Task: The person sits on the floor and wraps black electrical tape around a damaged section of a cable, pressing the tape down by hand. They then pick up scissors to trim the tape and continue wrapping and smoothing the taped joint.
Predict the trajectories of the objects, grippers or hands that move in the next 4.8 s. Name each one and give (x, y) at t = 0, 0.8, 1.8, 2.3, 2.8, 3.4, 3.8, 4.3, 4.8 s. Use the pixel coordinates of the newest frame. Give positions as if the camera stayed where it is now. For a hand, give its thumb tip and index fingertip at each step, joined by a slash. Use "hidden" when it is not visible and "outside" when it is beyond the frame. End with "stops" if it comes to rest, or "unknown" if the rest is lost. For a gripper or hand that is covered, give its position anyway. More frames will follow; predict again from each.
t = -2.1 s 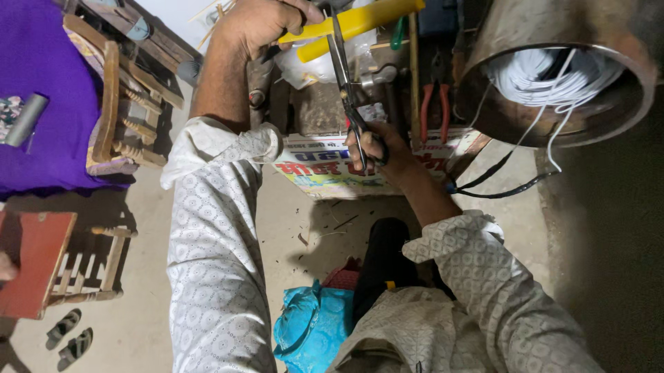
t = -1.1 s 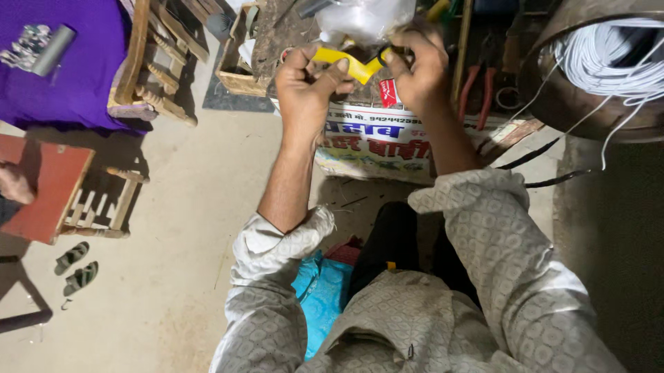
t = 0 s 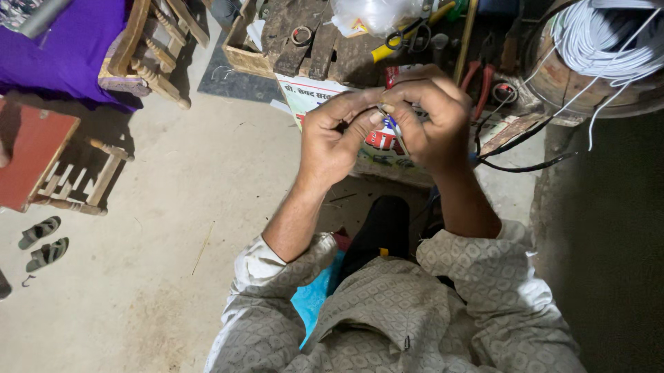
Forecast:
short piece of black tape: (392, 124) (395, 141) (401, 164) (415, 185) (390, 188) (443, 185) (469, 203) (556, 171) (545, 167)
yellow tape backing piece: (384, 110) (391, 115) (384, 145) (406, 165) (458, 192) hidden hidden hidden hidden
blue cable with black taped leads: (483, 159) (483, 159) (483, 159) (483, 159) (483, 159) (483, 159) (483, 159) (504, 173) (501, 175)
left hand: (378, 116)/(381, 95) (380, 130)/(378, 110) (384, 157)/(376, 149) (397, 171)/(391, 158) (367, 189)/(359, 180) (421, 175)/(434, 167) (444, 166)/(450, 134) (502, 169)/(516, 149) (505, 176)/(521, 140)
right hand: (391, 99)/(394, 95) (405, 112)/(409, 112) (420, 119)/(425, 121) (404, 153)/(407, 148) (483, 192)/(490, 191) (488, 203)/(464, 177) (467, 208)/(466, 197) (559, 181)/(563, 185) (556, 165)/(558, 160)

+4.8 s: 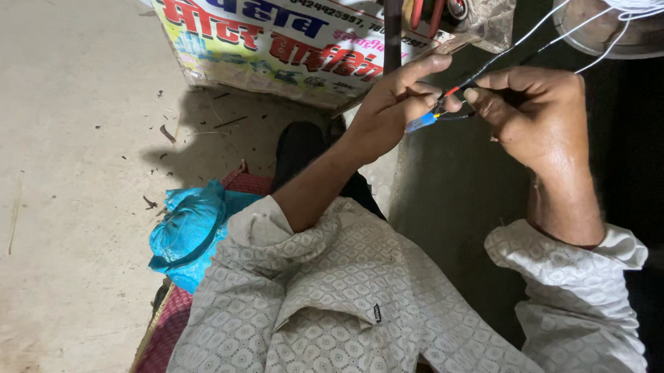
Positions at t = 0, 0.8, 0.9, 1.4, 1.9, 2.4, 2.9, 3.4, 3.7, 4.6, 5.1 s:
short piece of black tape: (465, 94) (461, 93) (460, 95) (456, 99) (473, 89) (450, 92) (445, 95) (444, 95) (445, 104) (415, 69) (426, 80)
blue cable with black taped leads: (444, 106) (451, 101) (453, 101) (451, 102) (452, 102) (454, 103) (454, 103) (455, 105) (455, 104) (445, 89) (439, 99)
left hand: (429, 102)/(446, 63) (440, 99)/(448, 81) (441, 101)/(448, 83) (439, 101)/(440, 90) (424, 93)/(432, 77) (427, 99)/(437, 74) (426, 99)/(431, 88) (427, 100)/(429, 92) (424, 94)/(425, 93) (419, 85)/(409, 73) (408, 90)/(417, 78)
right hand: (475, 92)/(477, 87) (466, 101)/(467, 92) (466, 104)/(467, 94) (460, 114)/(462, 111) (479, 102)/(480, 103) (457, 103)/(458, 105) (452, 106)/(456, 103) (450, 108)/(454, 104) (453, 129)/(458, 128) (407, 74)/(416, 49) (468, 72)/(463, 40)

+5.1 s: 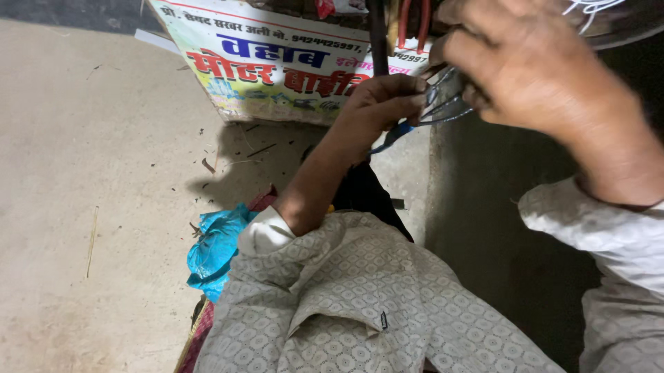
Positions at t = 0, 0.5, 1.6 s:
right hand: (471, 78)/(459, 49) (430, 111)/(437, 92) (458, 58)/(435, 19)

